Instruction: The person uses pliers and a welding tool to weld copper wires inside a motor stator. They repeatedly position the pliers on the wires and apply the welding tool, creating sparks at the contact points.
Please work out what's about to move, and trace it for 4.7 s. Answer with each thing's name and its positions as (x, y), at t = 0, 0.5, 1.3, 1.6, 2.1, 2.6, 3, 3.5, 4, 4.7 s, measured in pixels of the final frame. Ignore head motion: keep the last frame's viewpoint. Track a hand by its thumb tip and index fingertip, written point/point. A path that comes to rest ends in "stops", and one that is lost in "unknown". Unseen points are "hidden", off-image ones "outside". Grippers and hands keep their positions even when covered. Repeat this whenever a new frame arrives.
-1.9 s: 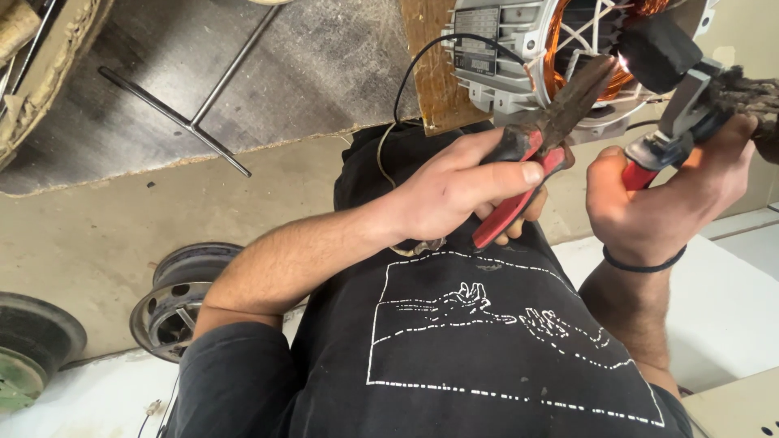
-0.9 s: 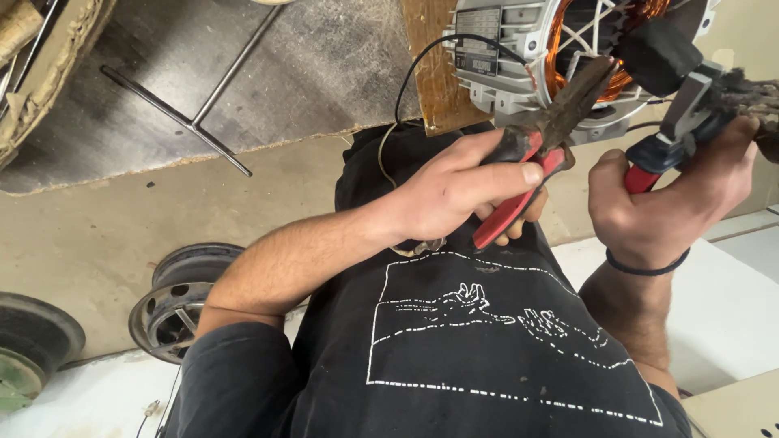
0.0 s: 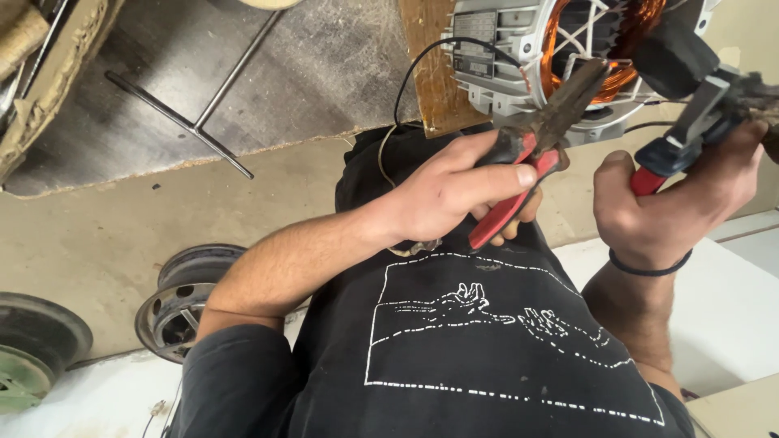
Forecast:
red and black pliers: (536, 146) (529, 152) (535, 148) (546, 145) (547, 136) (551, 134) (552, 133) (546, 135) (532, 135) (531, 137)
welding tool: blue-red pliers with carbon electrode: (696, 114) (755, 157) (716, 163) (654, 158) (640, 116) (639, 113) (637, 109) (650, 114) (689, 148) (652, 108)
left hand: (525, 175)/(547, 166) (537, 186)/(550, 169) (547, 163)/(538, 186) (537, 147)/(543, 174) (539, 128)/(543, 158) (538, 134)/(545, 160) (543, 131)/(545, 158) (555, 152)/(549, 157) (551, 169)/(537, 156) (547, 169)/(537, 160)
right hand: (631, 172)/(725, 124) (665, 165)/(748, 128) (642, 155)/(712, 103) (615, 176)/(671, 111) (606, 168)/(665, 93) (604, 165)/(662, 105) (607, 156)/(658, 111) (609, 165)/(670, 104) (652, 183)/(705, 115) (624, 160)/(717, 78)

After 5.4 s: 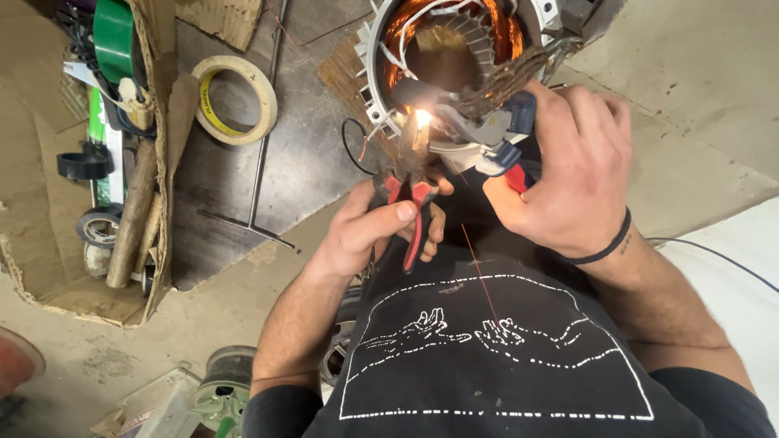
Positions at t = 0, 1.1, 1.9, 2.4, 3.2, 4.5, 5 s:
red and black pliers: (408, 180) (397, 208) (623, 185) (628, 166) (525, 256) (301, 64) (322, 74)
welding tool: blue-red pliers with carbon electrode: (484, 125) (731, 99) outside outside outside outside outside
left hand: (408, 206)/(441, 187) (392, 239)/(428, 182) (674, 182)/(639, 145) (666, 157)/(627, 133) (541, 268)/(504, 238) (300, 121)/(304, 42) (323, 104)/(337, 40)
right hand: (478, 162)/(526, 91) (622, 167)/(662, 63) outside outside outside (682, 141)/outside (681, 112)/outside

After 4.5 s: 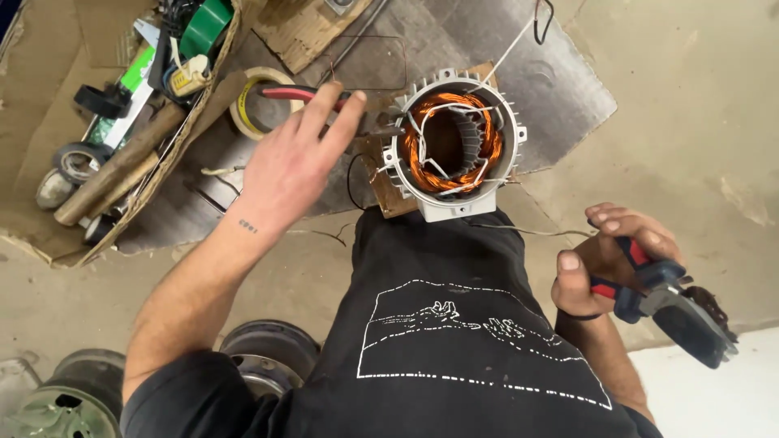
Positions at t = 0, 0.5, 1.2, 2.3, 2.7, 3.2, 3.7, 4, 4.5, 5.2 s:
red and black pliers: (341, 105) (356, 117) (362, 124) stops
welding tool: blue-red pliers with carbon electrode: (657, 298) (664, 268) (661, 247) (518, 126) (498, 127) stops
left hand: (320, 142)/(352, 92) (345, 137)/(376, 101) (351, 127)/(385, 110) (362, 138)/(371, 107) (367, 139)/(365, 112) (370, 143)/(366, 114) (366, 139)/(364, 112) (371, 140)/(363, 113) (363, 138)/(364, 114) (364, 140)/(362, 116)
right hand: (573, 251)/(656, 240) (576, 233)/(656, 210) (570, 218)/(647, 188) (524, 147)/(527, 97) (521, 153)/(508, 105) (507, 155)/(502, 97) (516, 156)/(505, 90) (508, 152)/(505, 89) (504, 153)/(504, 90) (519, 157)/(508, 91)

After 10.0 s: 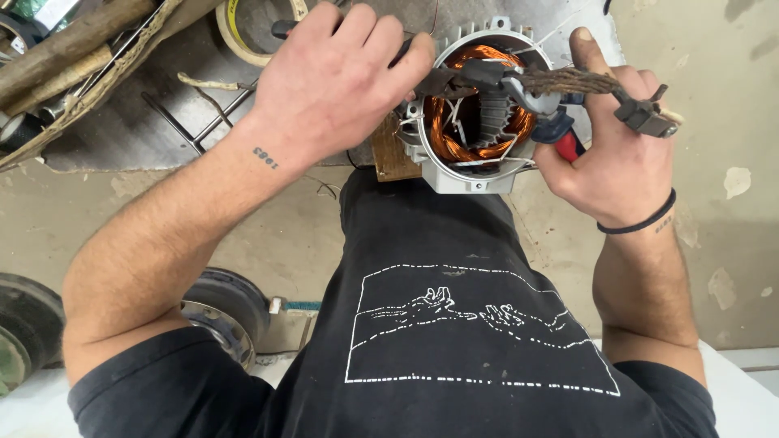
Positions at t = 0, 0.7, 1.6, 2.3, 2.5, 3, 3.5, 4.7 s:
red and black pliers: (397, 66) (385, 70) (331, 255) (488, 166) (511, 115) (523, 103) (507, 121) (493, 129)
welding tool: blue-red pliers with carbon electrode: (543, 101) (649, 138) (692, 106) outside outside outside outside (676, 36)
left hand: (388, 70)/(406, 39) (365, 70)/(427, 13) (327, 269)/(326, 202) (475, 176)/(485, 119) (504, 132)/(502, 65) (517, 130)/(522, 59) (500, 145)/(506, 70) (501, 132)/(486, 89)
right hand: (553, 134)/(582, 42) (595, 156)/(679, 85) (635, 134)/(700, 51) (699, 113)/outside (724, 85)/outside outside outside (664, 78)/outside

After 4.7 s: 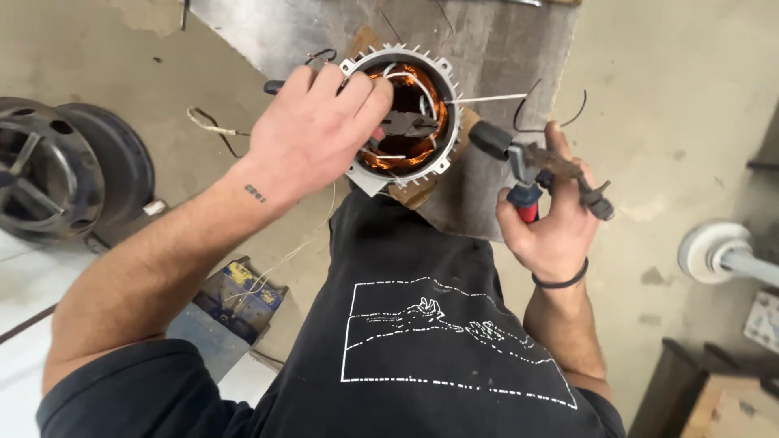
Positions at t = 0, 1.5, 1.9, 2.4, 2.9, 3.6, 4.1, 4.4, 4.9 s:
welding tool: blue-red pliers with carbon electrode: (528, 168) (484, 144) (490, 143) (484, 145) (488, 142) (485, 146) (476, 146) stops
left hand: (377, 129)/(382, 81) (374, 131)/(364, 90) (374, 129)/(364, 88) (373, 129)/(363, 90) (366, 127)/(365, 88) stops
right hand: (508, 194)/(542, 142) (473, 179)/(506, 123) (475, 174)/(507, 123) (475, 179)/(505, 121) (480, 175)/(515, 119) (477, 178)/(510, 117) (471, 175)/(504, 109) stops

